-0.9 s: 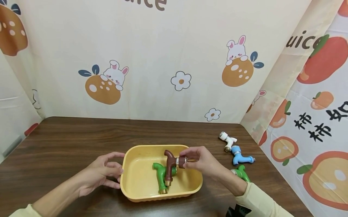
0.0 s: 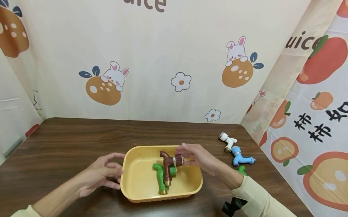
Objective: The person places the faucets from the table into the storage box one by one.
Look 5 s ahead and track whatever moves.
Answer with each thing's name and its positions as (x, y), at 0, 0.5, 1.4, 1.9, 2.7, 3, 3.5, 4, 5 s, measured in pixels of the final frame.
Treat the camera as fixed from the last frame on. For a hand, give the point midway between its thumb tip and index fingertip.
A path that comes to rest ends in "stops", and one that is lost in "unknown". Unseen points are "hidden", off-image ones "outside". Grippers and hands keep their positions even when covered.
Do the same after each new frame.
right hand: (179, 149) (183, 149) (197, 147) (215, 141) (225, 143) (227, 146) (229, 149) (233, 154) (239, 159)

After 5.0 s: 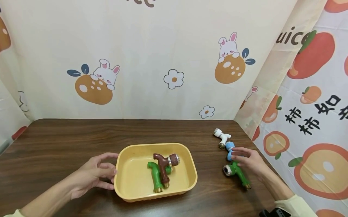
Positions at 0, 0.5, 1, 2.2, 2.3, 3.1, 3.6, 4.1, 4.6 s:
green faucet: (237, 171) (237, 171) (237, 171) (236, 169) (236, 170) (235, 168) (234, 166) (232, 165) (227, 167)
right hand: (233, 154) (232, 156) (227, 161) (224, 165) (224, 165) (224, 166) (222, 164) (221, 160) (223, 153)

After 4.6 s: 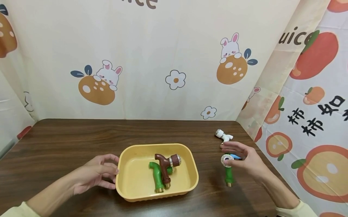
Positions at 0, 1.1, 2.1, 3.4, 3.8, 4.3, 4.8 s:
green faucet: (228, 168) (224, 165) (222, 165) (216, 166) (214, 165) (211, 165) (209, 164)
right hand: (224, 153) (226, 149) (223, 148) (217, 148) (216, 147) (214, 146) (211, 145)

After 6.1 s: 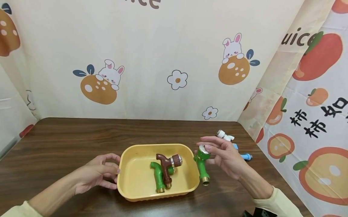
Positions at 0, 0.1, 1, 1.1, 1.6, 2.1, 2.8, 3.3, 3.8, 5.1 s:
green faucet: (201, 164) (201, 164) (196, 163) (196, 163) (194, 162) (191, 163) (190, 164) (188, 164) (186, 165) (179, 170)
right hand: (205, 144) (204, 144) (199, 143) (199, 143) (195, 143) (192, 145) (189, 147) (187, 148) (183, 149) (174, 154)

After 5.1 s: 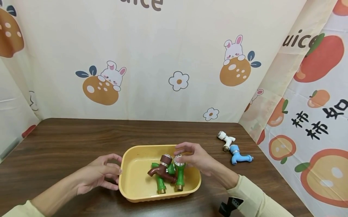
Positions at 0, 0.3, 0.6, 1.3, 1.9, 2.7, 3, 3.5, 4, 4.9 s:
right hand: (175, 155) (174, 157) (173, 158) (173, 160) (172, 161) (172, 161) (172, 162) (172, 160) (179, 157) (183, 156)

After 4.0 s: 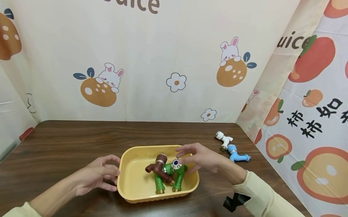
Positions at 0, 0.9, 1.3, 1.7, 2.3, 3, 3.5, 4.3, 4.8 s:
right hand: (177, 157) (181, 156) (184, 156) (188, 155) (195, 152) (202, 152) (208, 149) (214, 148) (218, 148)

